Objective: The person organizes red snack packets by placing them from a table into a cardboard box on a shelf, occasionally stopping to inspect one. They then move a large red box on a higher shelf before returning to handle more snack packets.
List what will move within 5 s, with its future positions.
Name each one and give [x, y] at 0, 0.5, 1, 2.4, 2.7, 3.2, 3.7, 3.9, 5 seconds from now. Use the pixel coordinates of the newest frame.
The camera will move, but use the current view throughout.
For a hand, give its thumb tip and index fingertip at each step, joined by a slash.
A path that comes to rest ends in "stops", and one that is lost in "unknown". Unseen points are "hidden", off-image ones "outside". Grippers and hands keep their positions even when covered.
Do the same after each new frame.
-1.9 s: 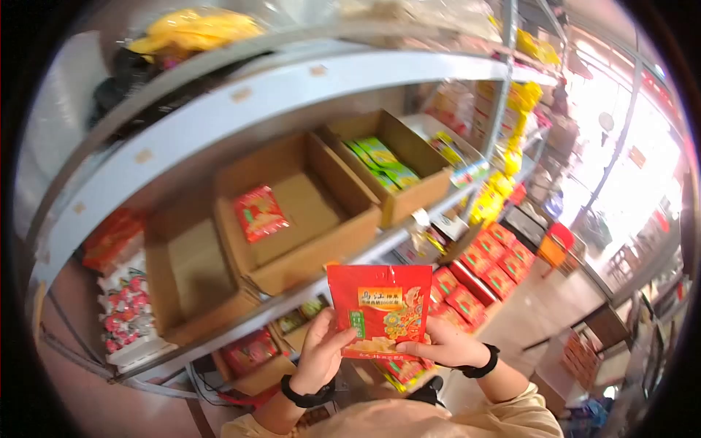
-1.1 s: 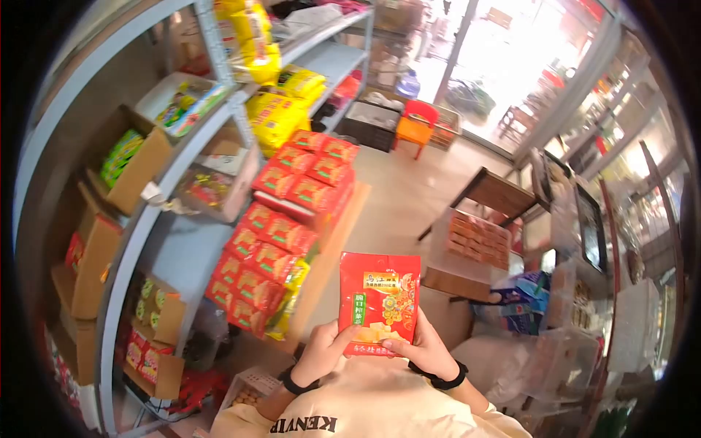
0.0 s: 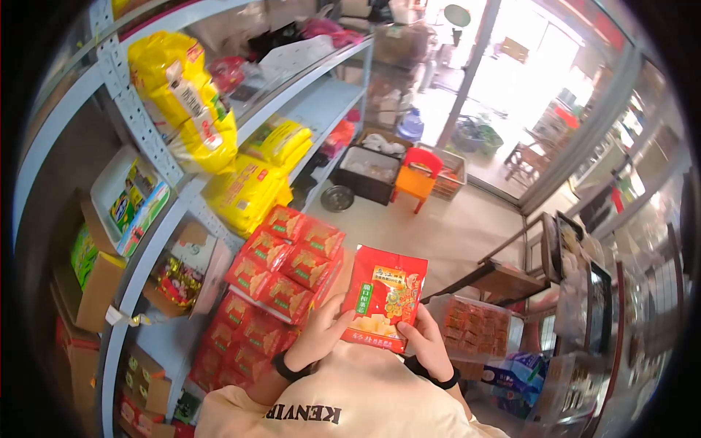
red snack packet: [384, 298] [328, 239] [329, 245] [317, 250] stops
left hand: [353, 311]/[356, 297] [319, 252]/[304, 239] [324, 241]/[310, 238] [296, 321]/[289, 316] outside outside outside outside [184, 434]/[180, 422]
right hand: [401, 323]/[398, 310] [354, 231]/[344, 225] [343, 227]/[334, 223] [329, 238]/[323, 238] [311, 331]/[303, 329] [275, 403]/[271, 401] [226, 416]/[223, 406] [224, 424]/[218, 414] outside/[291, 437]

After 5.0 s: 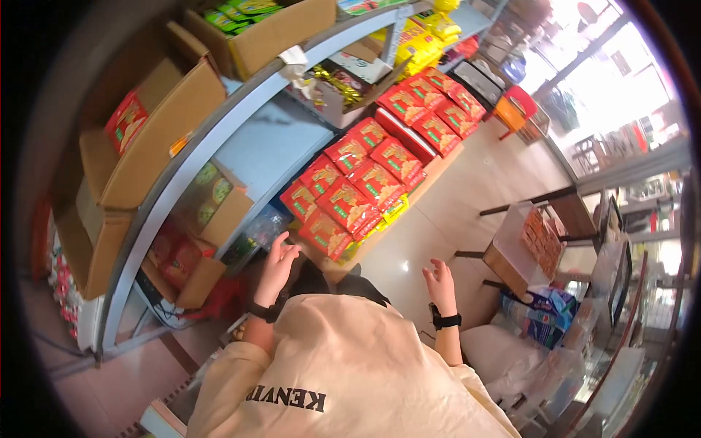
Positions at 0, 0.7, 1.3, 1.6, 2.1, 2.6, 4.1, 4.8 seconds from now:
red snack packet: [126, 120] [126, 120] [126, 120] [126, 120] [126, 120] [126, 120] [123, 121] [130, 158]
red snack packet: [325, 233] [329, 234] [344, 208] [339, 205] [339, 206] [348, 200] stops
left hand: [295, 249]/[288, 234] [324, 222]/[307, 201] [347, 228]/[348, 203] [339, 231]/[340, 207] [337, 230]/[340, 208] [311, 221]/[299, 191] [89, 136]/[96, 130] [65, 230]/[81, 184]
right hand: [425, 271]/[434, 261] [348, 252]/[363, 232] [354, 233]/[368, 211] [351, 230]/[365, 208] [351, 228]/[365, 206] [356, 226]/[381, 209] [112, 126]/[120, 126] [54, 182]/[75, 163]

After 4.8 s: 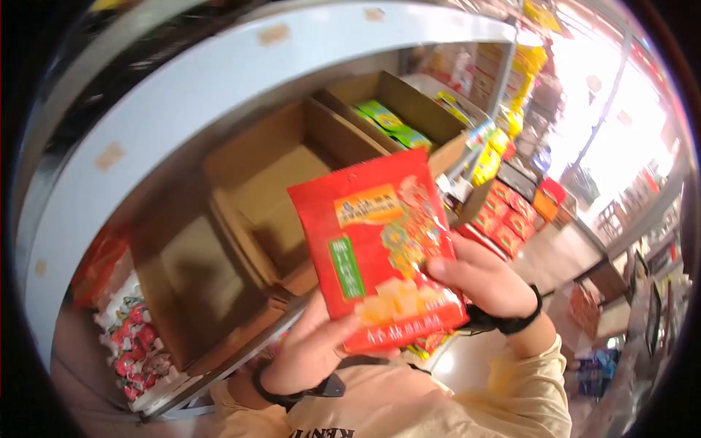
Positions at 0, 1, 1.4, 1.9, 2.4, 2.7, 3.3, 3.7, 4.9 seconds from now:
red snack packet: [378, 252] [567, 369] [589, 380] [602, 322] [576, 260] [549, 244] [519, 227] [505, 236] [495, 233]
left hand: [355, 313]/[363, 266] [576, 376]/[567, 387] [600, 383]/[589, 391] [615, 320]/[611, 322] [592, 252]/[589, 254] [562, 236]/[559, 239] [529, 220]/[524, 225] [517, 231]/[511, 236] [540, 261]/[531, 261]
right hand: [432, 261]/[401, 246] [598, 380]/[600, 364] [612, 392]/[614, 381] [625, 329]/[624, 323] [602, 257]/[596, 256] [575, 232]/[569, 238] [537, 212]/[534, 212] [523, 221]/[518, 219] [534, 242]/[531, 244]

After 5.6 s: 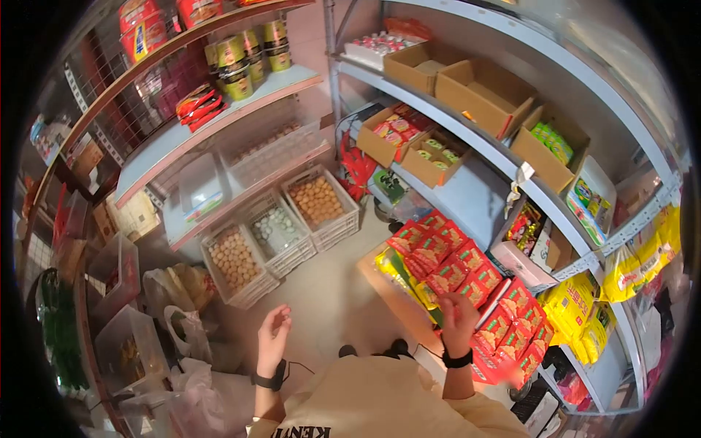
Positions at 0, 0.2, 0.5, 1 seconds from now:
left hand: [289, 320]/[287, 308] [279, 312]/[277, 301] [292, 264]/[291, 253] [360, 169]/[363, 161]
right hand: [448, 301]/[446, 299] [479, 306]/[464, 295] [549, 261]/[517, 236] [530, 209]/[530, 212]

